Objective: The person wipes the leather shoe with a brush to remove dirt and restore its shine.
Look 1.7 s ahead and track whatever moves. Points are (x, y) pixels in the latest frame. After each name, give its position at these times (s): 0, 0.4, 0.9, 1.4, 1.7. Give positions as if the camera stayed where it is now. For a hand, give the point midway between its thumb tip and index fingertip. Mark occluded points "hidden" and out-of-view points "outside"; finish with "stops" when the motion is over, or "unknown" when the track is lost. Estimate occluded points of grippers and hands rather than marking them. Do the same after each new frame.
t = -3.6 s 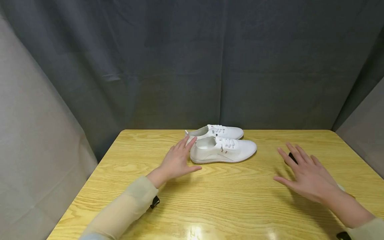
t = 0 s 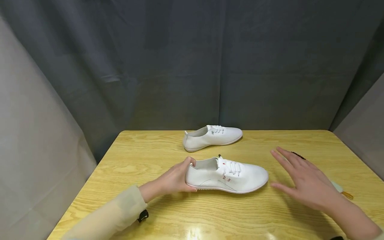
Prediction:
white leather shoe: (226, 177) (226, 186) stops
left hand: (201, 176) (200, 185) (203, 181) stops
right hand: (274, 167) (268, 167) (265, 164) (268, 164) (273, 165)

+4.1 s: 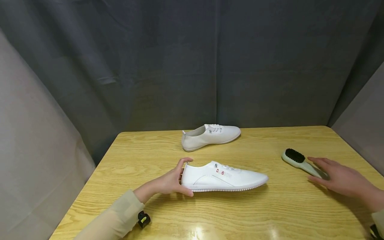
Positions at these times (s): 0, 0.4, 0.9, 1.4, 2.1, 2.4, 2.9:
pale green shoe brush: (307, 167) (307, 167) (308, 164) (305, 151) (290, 147) (284, 147) (270, 149)
right hand: (309, 166) (311, 169) (313, 165) (310, 153) (294, 153) (289, 152) (278, 152)

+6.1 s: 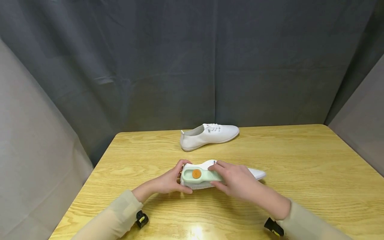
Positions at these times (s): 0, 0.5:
pale green shoe brush: (208, 176) (222, 157)
right hand: (215, 176) (229, 160)

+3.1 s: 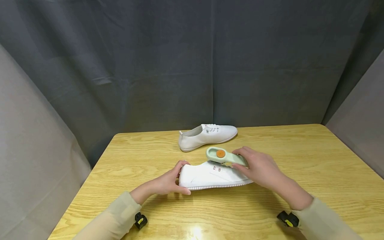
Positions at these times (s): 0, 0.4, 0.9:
pale green shoe brush: (230, 157) (225, 172) (219, 187)
right hand: (236, 160) (233, 173) (227, 186)

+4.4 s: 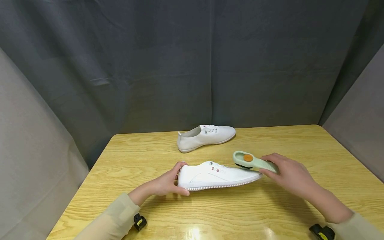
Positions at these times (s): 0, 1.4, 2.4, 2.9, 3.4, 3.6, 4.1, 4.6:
pale green shoe brush: (256, 163) (279, 166) (291, 174) (252, 171) (253, 170) (266, 164) (268, 162) (269, 161)
right hand: (262, 165) (284, 168) (295, 175) (260, 173) (260, 171) (271, 165) (275, 163) (276, 163)

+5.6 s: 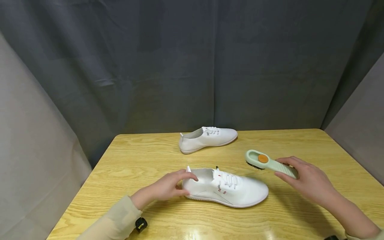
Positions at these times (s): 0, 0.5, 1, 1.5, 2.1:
pale green shoe brush: (271, 164) (271, 162) (270, 164) (263, 181) (292, 185)
left hand: (199, 185) (200, 181) (205, 175) stops
right hand: (278, 166) (278, 164) (277, 165) (270, 181) (297, 187)

